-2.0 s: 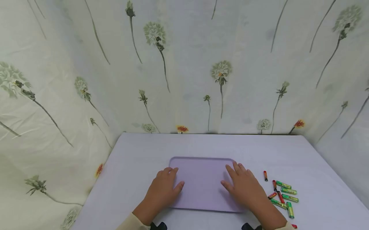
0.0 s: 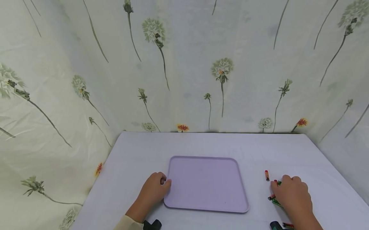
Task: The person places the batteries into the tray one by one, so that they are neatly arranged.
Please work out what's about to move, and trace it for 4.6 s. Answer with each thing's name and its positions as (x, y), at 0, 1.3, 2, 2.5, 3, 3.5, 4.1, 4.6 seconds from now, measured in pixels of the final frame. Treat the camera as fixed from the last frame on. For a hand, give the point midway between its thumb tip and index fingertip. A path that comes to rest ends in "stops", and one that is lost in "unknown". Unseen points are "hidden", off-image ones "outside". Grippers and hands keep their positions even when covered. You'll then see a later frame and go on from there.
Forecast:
red and black battery: (276, 183) (277, 182) (254, 170) (229, 168) (207, 170) (195, 175) hidden hidden
right hand: (283, 181) (281, 186) (260, 173) (237, 172) (216, 173) (205, 175) (195, 174) (186, 174)

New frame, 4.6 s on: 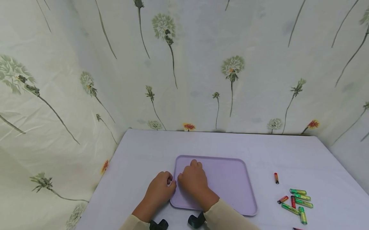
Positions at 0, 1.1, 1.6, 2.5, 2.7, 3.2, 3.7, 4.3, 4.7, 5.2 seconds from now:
right hand: (192, 174) (187, 173) (196, 166) (230, 161) (243, 162) (270, 172) (291, 187) (304, 211) (303, 224) outside

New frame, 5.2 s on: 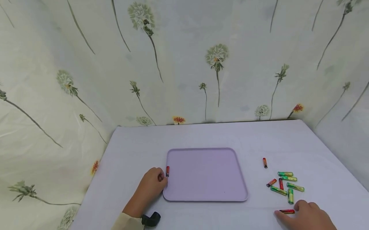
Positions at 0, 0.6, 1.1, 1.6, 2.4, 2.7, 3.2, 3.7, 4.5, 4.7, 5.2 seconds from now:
red and black battery: (287, 211) (290, 206) (274, 191) (255, 179) (230, 171) (222, 169) (208, 166) (194, 165) (175, 170) (174, 171) (170, 171)
right hand: (290, 213) (291, 209) (275, 191) (258, 179) (234, 171) (227, 169) (214, 166) (200, 164) (182, 171) (181, 171) (178, 171)

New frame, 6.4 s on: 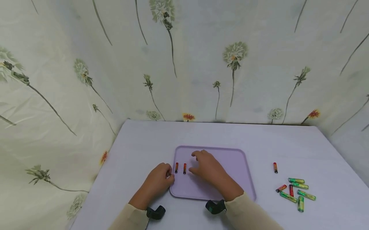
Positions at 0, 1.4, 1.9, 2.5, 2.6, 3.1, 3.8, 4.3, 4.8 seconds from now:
red and black battery: (184, 169) (199, 169) (193, 167) (179, 166) (178, 166) (176, 165) (178, 166) (186, 168) (186, 168)
right hand: (198, 161) (207, 167) (200, 170) (186, 167) (185, 168) (183, 168) (185, 167) (200, 164) (230, 155)

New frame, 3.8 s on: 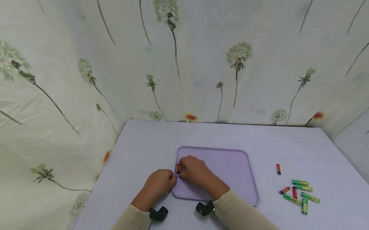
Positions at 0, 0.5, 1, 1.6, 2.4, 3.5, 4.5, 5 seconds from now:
red and black battery: (180, 167) (189, 170) (189, 170) (189, 170) (189, 170) (189, 170) (189, 170) (220, 170)
red and black battery: (278, 169) (278, 169) (278, 169) (279, 170) (280, 170) (268, 164) (229, 168) (223, 170)
right hand: (187, 168) (202, 165) (233, 156) (272, 164) (282, 170) (269, 164) (234, 169) (228, 170)

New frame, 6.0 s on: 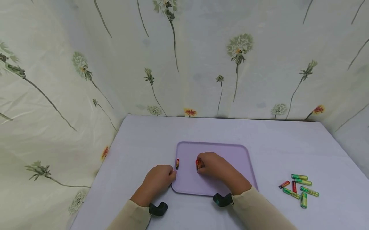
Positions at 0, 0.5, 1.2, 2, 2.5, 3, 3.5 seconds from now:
red and black battery: (197, 165) (184, 164) (179, 164) stops
red and black battery: (199, 164) (186, 163) (181, 163) stops
right hand: (205, 166) (193, 165) (187, 165) (186, 165) (187, 164) (192, 163) (204, 162)

